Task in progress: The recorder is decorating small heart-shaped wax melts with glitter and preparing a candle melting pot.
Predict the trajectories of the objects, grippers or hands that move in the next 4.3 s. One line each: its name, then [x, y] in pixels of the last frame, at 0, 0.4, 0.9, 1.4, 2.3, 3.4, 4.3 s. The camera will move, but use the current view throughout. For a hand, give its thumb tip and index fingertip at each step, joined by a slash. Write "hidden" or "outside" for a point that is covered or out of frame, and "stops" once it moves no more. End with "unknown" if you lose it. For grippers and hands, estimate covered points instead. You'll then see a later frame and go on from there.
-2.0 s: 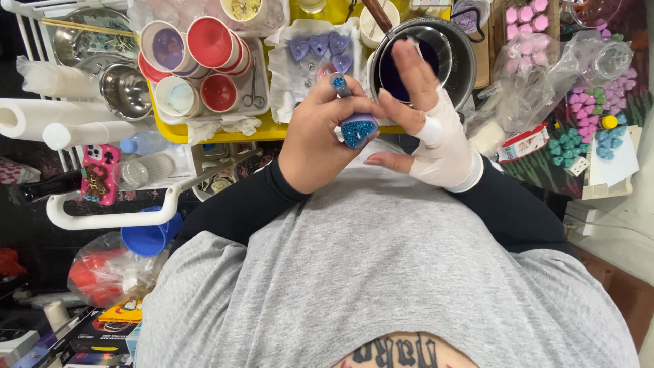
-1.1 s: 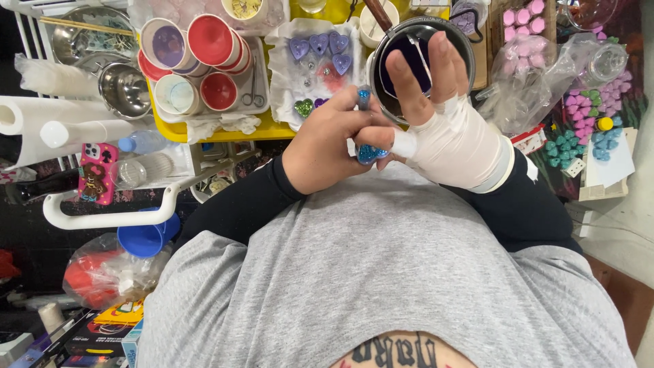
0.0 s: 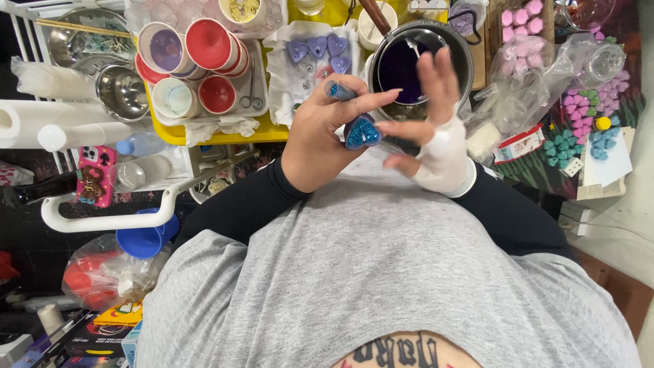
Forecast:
small tube of blue glitter: [338, 91] [338, 94] [328, 93] [324, 96] stops
left hand: [378, 133]/[393, 94] [380, 140]/[397, 95] [371, 127]/[383, 103] [371, 126]/[380, 104] [373, 126]/[384, 103] [370, 126]/[380, 99] [368, 124]/[381, 95]
right hand: [382, 163]/[380, 121] [370, 151]/[374, 117] [373, 180]/[380, 86] [372, 182]/[374, 102] [373, 180]/[374, 99] [370, 183]/[363, 105] [368, 180]/[372, 89]

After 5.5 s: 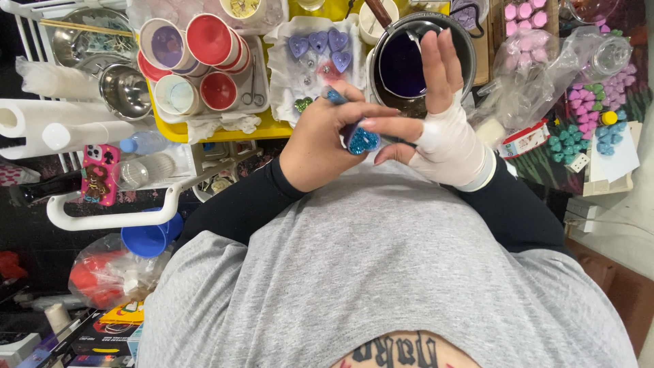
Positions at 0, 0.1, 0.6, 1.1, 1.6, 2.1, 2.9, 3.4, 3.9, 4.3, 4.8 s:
left hand: [378, 145]/[395, 111] [371, 154]/[395, 123] [377, 155]/[389, 117] [394, 156]/[392, 128] [385, 144]/[383, 121] [380, 139]/[379, 117] [365, 147]/[375, 124] [366, 146]/[377, 128] [360, 145]/[376, 123] [362, 140]/[372, 122] [358, 135]/[369, 115]
right hand: [379, 157]/[369, 121] [375, 148]/[359, 137] [373, 145]/[381, 119] [377, 132]/[370, 115] [371, 173]/[402, 82] [369, 173]/[362, 119] [366, 176]/[354, 123] [368, 165]/[364, 112] [367, 165]/[358, 115] stops

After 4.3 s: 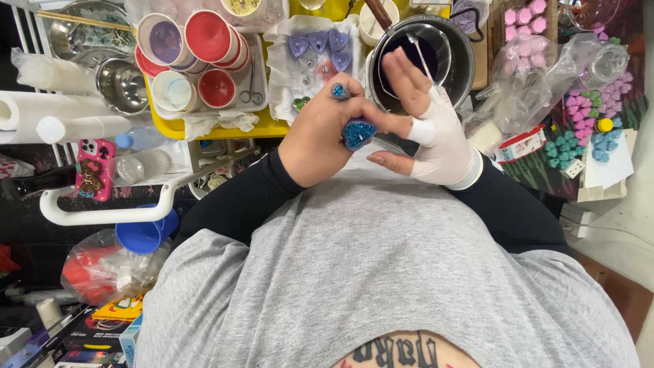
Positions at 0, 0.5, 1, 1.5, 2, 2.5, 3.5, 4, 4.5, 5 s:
left hand: [365, 139]/[375, 121] [361, 133]/[373, 114] [357, 134]/[371, 113] [356, 132]/[369, 114] [353, 135]/[366, 116] [351, 137]/[368, 117] [356, 135]/[376, 121] [356, 134]/[376, 122] [355, 134]/[373, 119] [350, 135]/[364, 117]
right hand: [371, 159]/[364, 113] [369, 159]/[362, 112] [369, 160]/[371, 103] [367, 160]/[359, 108] [368, 159]/[361, 110] [370, 158]/[367, 104] [371, 161]/[378, 106] [367, 165]/[358, 116] [365, 169]/[353, 121] [368, 163]/[361, 114]

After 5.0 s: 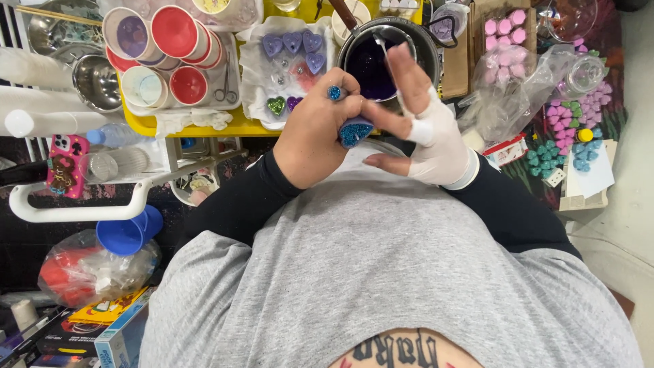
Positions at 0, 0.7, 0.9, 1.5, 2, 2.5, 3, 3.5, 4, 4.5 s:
purple heart wax melt with blue glitter: [355, 132] [352, 133] [351, 134] [349, 134] [350, 134] [351, 135] [361, 156] [361, 120] [358, 135] [358, 137]
small tube of blue glitter: [335, 93] [333, 95] [331, 95] [329, 95] [327, 94] [329, 95] [353, 110] [436, 85] [394, 133] [383, 146]
left hand: [351, 133]/[365, 116] [355, 139]/[373, 125] [353, 139]/[372, 123] [349, 136]/[366, 117] [349, 135]/[361, 117] [358, 139]/[371, 127] [370, 171]/[379, 163] [385, 147]/[377, 107] [386, 159]/[379, 130] [386, 163]/[381, 136]
right hand: [368, 161]/[363, 113] [369, 162]/[373, 105] [366, 165]/[362, 110] [362, 174]/[349, 121] [363, 169]/[354, 119] [379, 150]/[375, 101] [358, 118]/[346, 117] [439, 99]/[428, 85] [404, 137]/[388, 120] [400, 144]/[390, 134]

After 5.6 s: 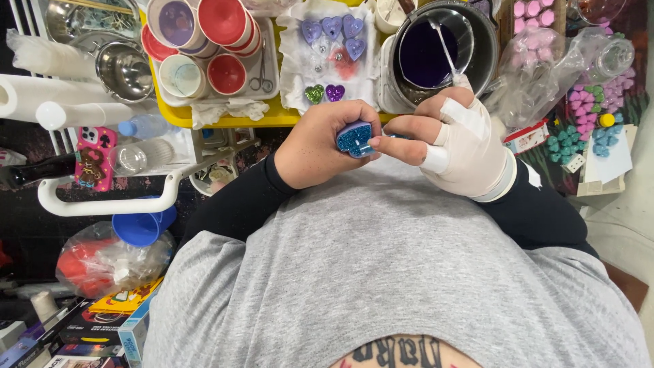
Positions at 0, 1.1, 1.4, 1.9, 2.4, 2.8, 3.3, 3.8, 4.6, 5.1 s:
purple heart wax melt with blue glitter: [354, 138] [356, 137] [354, 137] [347, 134] [348, 121] [348, 123] [349, 125] stops
small tube of blue glitter: [372, 147] [375, 145] [397, 130] [426, 136] [407, 153] [396, 159] [391, 160] [386, 161] [392, 160] [386, 170]
left hand: [377, 156]/[375, 139] [379, 158]/[378, 137] [379, 154]/[377, 134] [374, 148]/[363, 118] [366, 130]/[361, 101] [365, 134]/[357, 101] [366, 135]/[357, 106] [365, 134]/[354, 104] [373, 140]/[355, 99] [374, 140]/[361, 111]
right hand: [396, 147]/[374, 144] [399, 147]/[379, 143] [393, 135]/[391, 107] [414, 139]/[415, 133] [394, 139]/[392, 145] [394, 155]/[381, 150] [390, 156]/[379, 152] [386, 163]/[374, 157] [389, 155]/[380, 153] [387, 164]/[378, 162]

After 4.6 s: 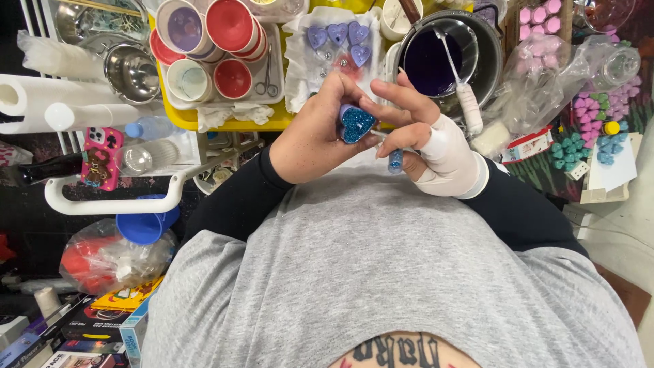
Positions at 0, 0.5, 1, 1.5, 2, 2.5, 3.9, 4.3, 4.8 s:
purple heart wax melt with blue glitter: [356, 124] [356, 128] [356, 126] [357, 130] [354, 133] [354, 133] [366, 132] [361, 122] [361, 123]
small tube of blue glitter: [395, 160] [390, 171] [395, 170] [391, 171] [386, 172] [389, 171] [447, 132] [422, 163] [412, 162]
left hand: [377, 141]/[359, 100] [378, 141]/[365, 112] [375, 141]/[367, 113] [374, 148]/[366, 114] [365, 146]/[366, 120] [367, 146]/[362, 122] [398, 153]/[379, 122] [389, 122]/[357, 94] [388, 121]/[362, 84]
right hand: [393, 156]/[383, 154] [391, 165]/[382, 163] [400, 164]/[385, 160] [391, 166]/[379, 158] [387, 169]/[376, 164] [388, 172]/[379, 161] [430, 140]/[427, 126] [406, 163]/[407, 155] [403, 157]/[399, 154]

